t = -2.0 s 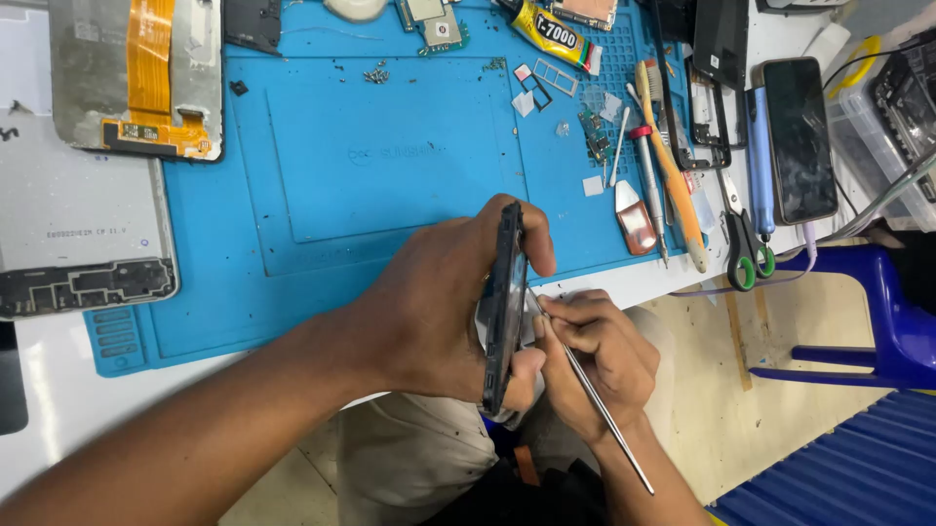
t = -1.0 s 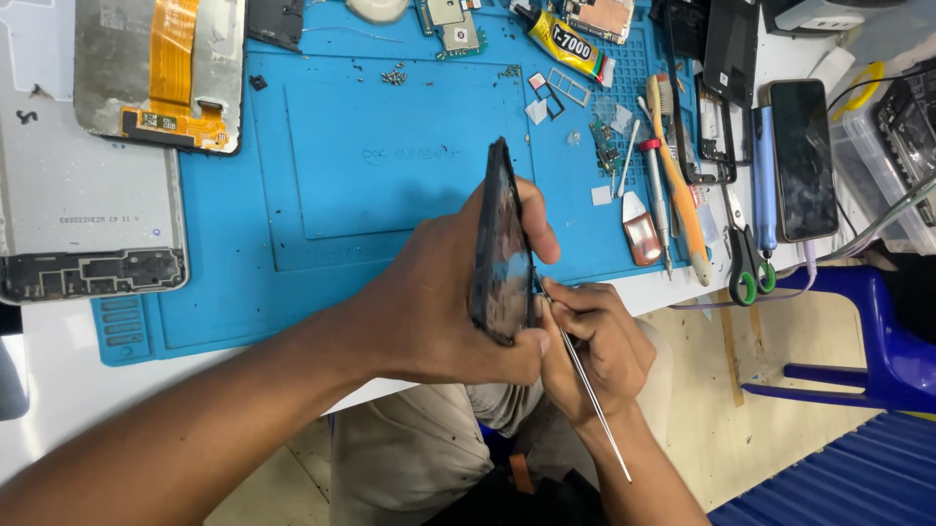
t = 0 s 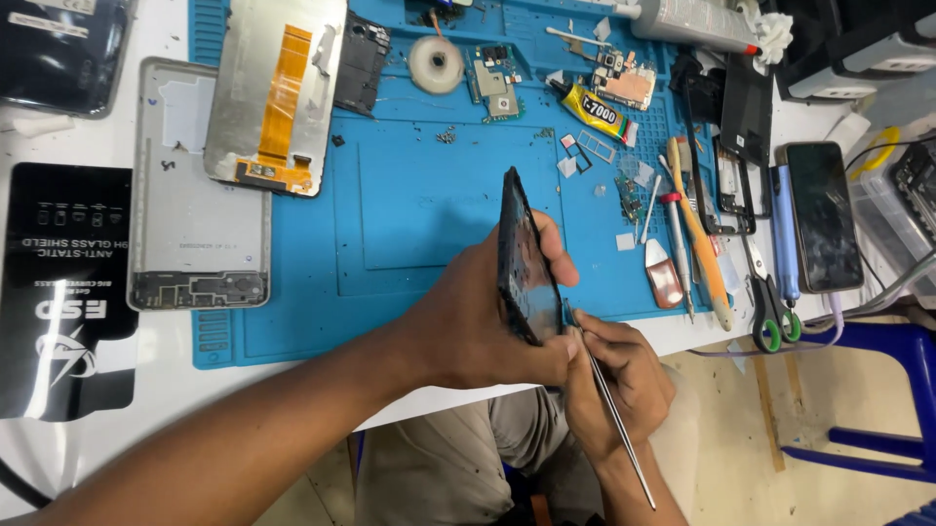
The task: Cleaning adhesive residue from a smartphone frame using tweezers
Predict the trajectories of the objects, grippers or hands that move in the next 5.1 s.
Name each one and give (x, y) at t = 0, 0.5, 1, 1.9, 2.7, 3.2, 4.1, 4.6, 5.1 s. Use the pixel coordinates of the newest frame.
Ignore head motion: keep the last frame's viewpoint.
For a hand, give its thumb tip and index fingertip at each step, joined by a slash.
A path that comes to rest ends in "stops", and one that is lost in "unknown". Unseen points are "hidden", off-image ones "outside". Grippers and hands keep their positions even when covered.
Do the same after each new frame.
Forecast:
black smartphone frame: (528, 263) (532, 266) (532, 270) (540, 298) (545, 304) (552, 304) (556, 313) (534, 297) (536, 302)
slim metal tweezers-like scraping tool: (610, 409) (722, 445) (718, 446) (673, 364) (624, 364) (607, 365) (604, 355) (609, 349) (616, 370)
left hand: (574, 361)/(558, 264) (568, 359)/(570, 274) (565, 362)/(569, 273) (570, 372)/(588, 287) (566, 385)/(589, 318) (575, 390)/(589, 302) (576, 397)/(584, 303) (563, 375)/(570, 292) (570, 330)/(582, 282)
right hand: (571, 331)/(586, 348) (664, 399)/(645, 380) (676, 412)/(647, 376) (601, 358)/(602, 347) (588, 363)/(589, 385) (580, 365)/(612, 386) (583, 368)/(603, 348) (591, 359)/(576, 365) (601, 381)/(581, 378)

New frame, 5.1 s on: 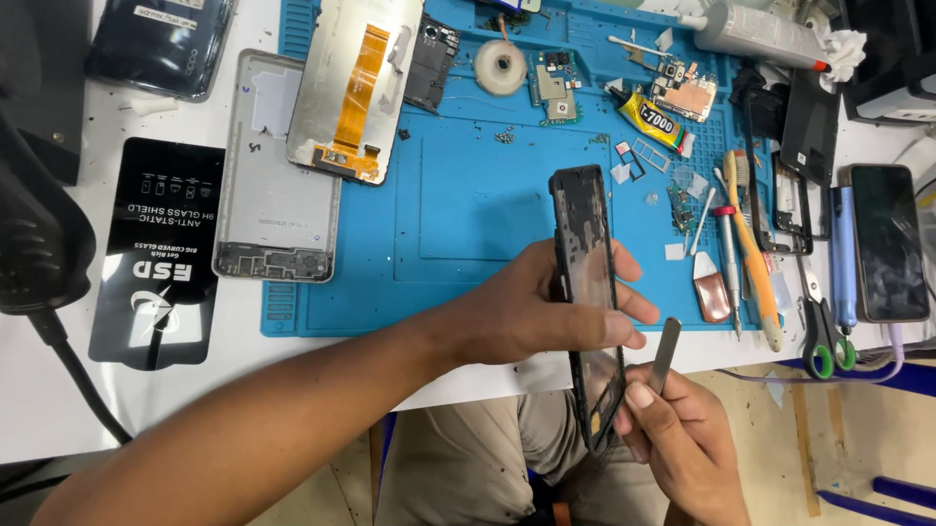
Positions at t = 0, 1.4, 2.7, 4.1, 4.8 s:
black smartphone frame: (589, 300) (589, 298) (588, 291) (616, 249) (601, 262)
slim metal tweezers-like scraping tool: (657, 380) (640, 388) (711, 379) (673, 403) (705, 413)
left hand: (624, 329)/(636, 284) (613, 359)/(638, 296) (612, 352)/(644, 285) (637, 280)/(595, 124) (607, 310)/(624, 174)
right hand: (641, 389)/(620, 385) (622, 389)/(602, 413) (684, 387)/(675, 413) (594, 388)/(629, 362) (649, 369)/(664, 367)

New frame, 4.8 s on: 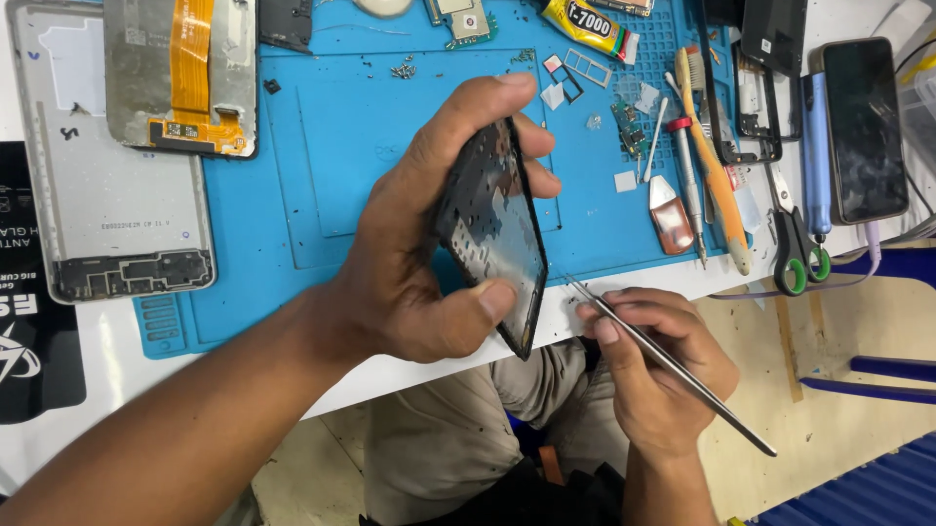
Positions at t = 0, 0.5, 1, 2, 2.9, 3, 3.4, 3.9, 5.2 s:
black smartphone frame: (497, 226) (488, 234) (486, 196) (493, 215) (491, 199) (489, 200) (488, 200) (482, 198) (476, 200)
slim metal tweezers-like scraping tool: (667, 362) (646, 362) (629, 375) (651, 360) (642, 361) (643, 364) (647, 365) (624, 370) (638, 366)
left hand: (506, 292)/(517, 100) (498, 300)/(521, 110) (494, 193)/(480, 43) (507, 264)/(504, 77) (501, 197)/(477, 47) (501, 196)/(478, 46) (500, 200)/(477, 49) (491, 177)/(466, 42) (484, 176)/(462, 47)
right hand: (604, 322)/(621, 317) (583, 317)/(597, 317) (573, 321)/(582, 325) (582, 315)/(597, 322) (584, 309)/(599, 320) (579, 319)/(599, 324) (580, 321)/(598, 326) (569, 316)/(585, 330) (570, 312)/(591, 325)

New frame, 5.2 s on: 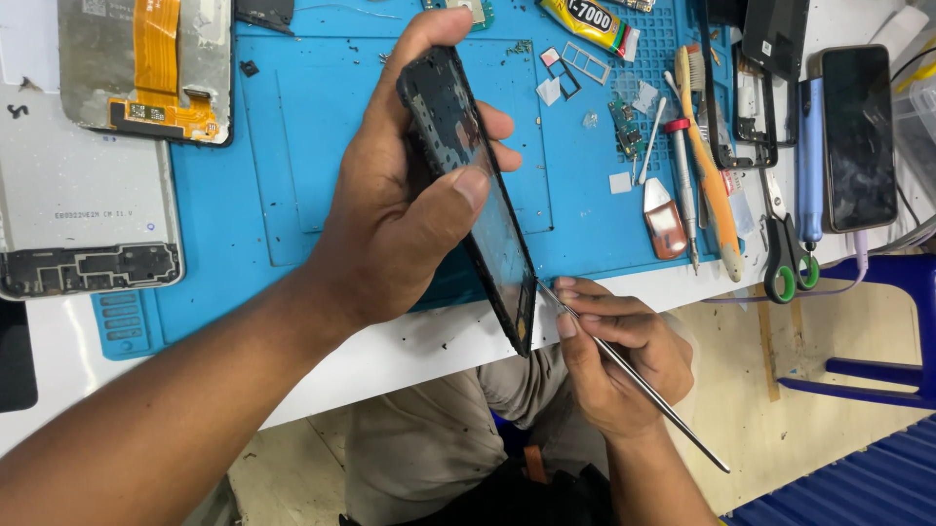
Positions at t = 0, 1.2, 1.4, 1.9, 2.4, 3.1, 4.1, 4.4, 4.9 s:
slim metal tweezers-like scraping tool: (632, 374) (622, 381) (609, 381) (597, 380) (622, 379) (609, 373) (586, 384) (590, 379) (601, 385)
left hand: (480, 171)/(460, 30) (484, 170)/(460, 34) (480, 167)/(461, 32) (489, 180)/(467, 29) (500, 190)/(477, 35) (503, 192)/(480, 35) (501, 172)/(472, 35) stops
right hand: (564, 315)/(585, 329) (562, 315)/(576, 327) (556, 313)/(565, 329) (553, 310)/(562, 326) (568, 319)/(582, 328) (562, 303)/(574, 320) (562, 303)/(561, 326) (568, 301)/(557, 305) (558, 308)/(571, 331)

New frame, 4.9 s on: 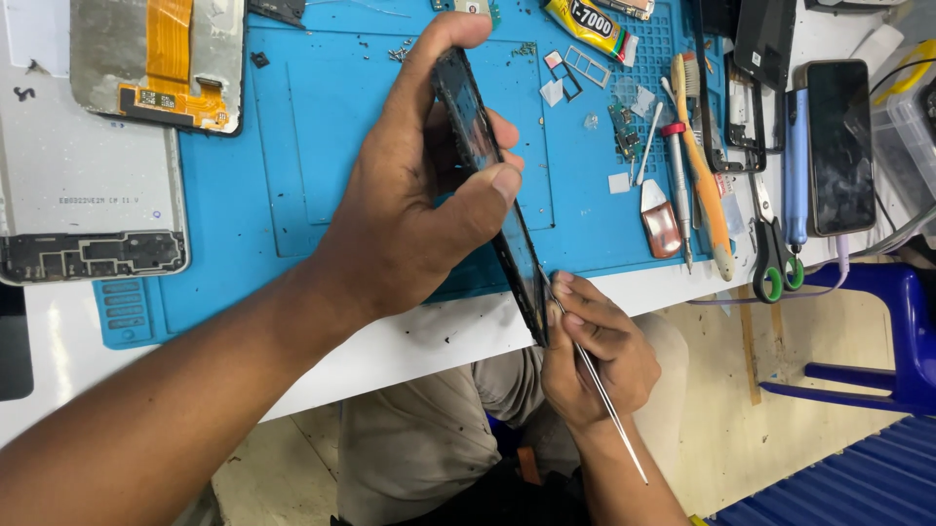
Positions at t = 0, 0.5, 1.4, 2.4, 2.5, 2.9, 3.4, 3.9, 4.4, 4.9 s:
black smartphone frame: (494, 193) (494, 196) (501, 243) (496, 251) (496, 254) (486, 263) (481, 222) (475, 207) (475, 206) (456, 197)
slim metal tweezers-like scraping tool: (597, 380) (603, 374) (598, 298) (619, 310) (622, 310) (660, 306) (648, 358) (661, 355) (696, 360) (696, 356)
left hand: (513, 171)/(487, 39) (513, 181)/(486, 37) (521, 224)/(513, 77) (510, 205)/(507, 74) (508, 204)/(507, 77) (504, 215)/(524, 84) (481, 169)/(484, 53) (480, 160)/(468, 36) (479, 161)/(472, 32) (443, 142)/(449, 26)
right hand: (555, 305)/(567, 327) (559, 302)/(572, 320) (558, 300)/(555, 324) (596, 310)/(580, 338) (599, 311)/(584, 344) (646, 303)/(626, 326) (580, 352)/(592, 358) (597, 341)/(612, 349) (651, 350)/(628, 324) (718, 352)/(654, 335)

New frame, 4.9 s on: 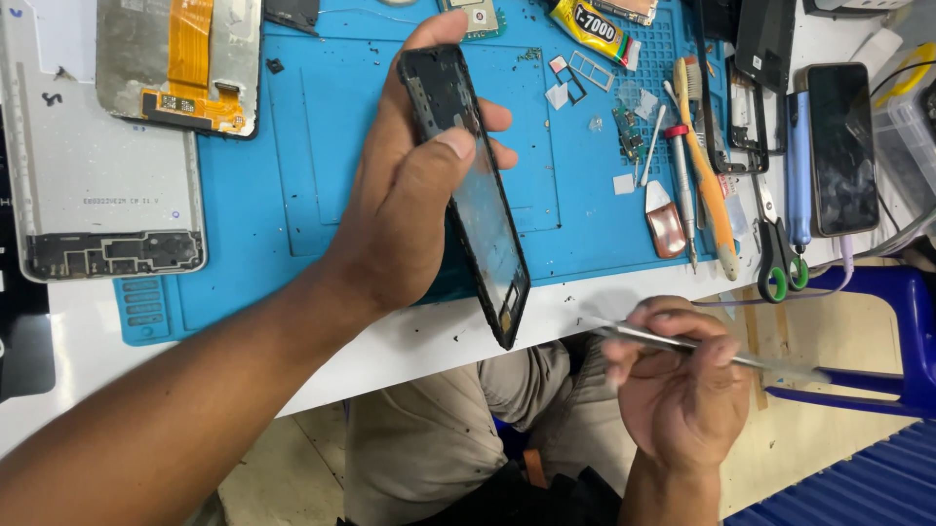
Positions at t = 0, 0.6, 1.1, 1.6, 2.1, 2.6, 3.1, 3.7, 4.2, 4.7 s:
black smartphone frame: (468, 193) (443, 188) (436, 187) (443, 200) (446, 211) (449, 211) (445, 211) (454, 224) stops
slim metal tweezers-like scraping tool: (702, 349) (613, 357) (611, 364) (614, 387) (604, 404) (600, 404) (594, 402) (600, 387) (612, 399) (592, 411)
left hand: (457, 139)/(461, 29) (442, 135)/(425, 27) (418, 134)/(376, 31) (406, 148)/(385, 43) (423, 146)/(430, 75) (441, 172)/(431, 67) (438, 173)/(426, 77) (449, 180)/(434, 82) (444, 180)/(436, 91) (441, 180)/(434, 94)
right hand: (724, 345)/(660, 329) (557, 308)/(575, 317) (553, 307)/(574, 324) (558, 337)/(575, 342) (551, 355)/(566, 357) (546, 354)/(562, 357) (540, 344)/(553, 364) (550, 341)/(568, 348) (559, 355)/(579, 357) (539, 354)/(561, 369)

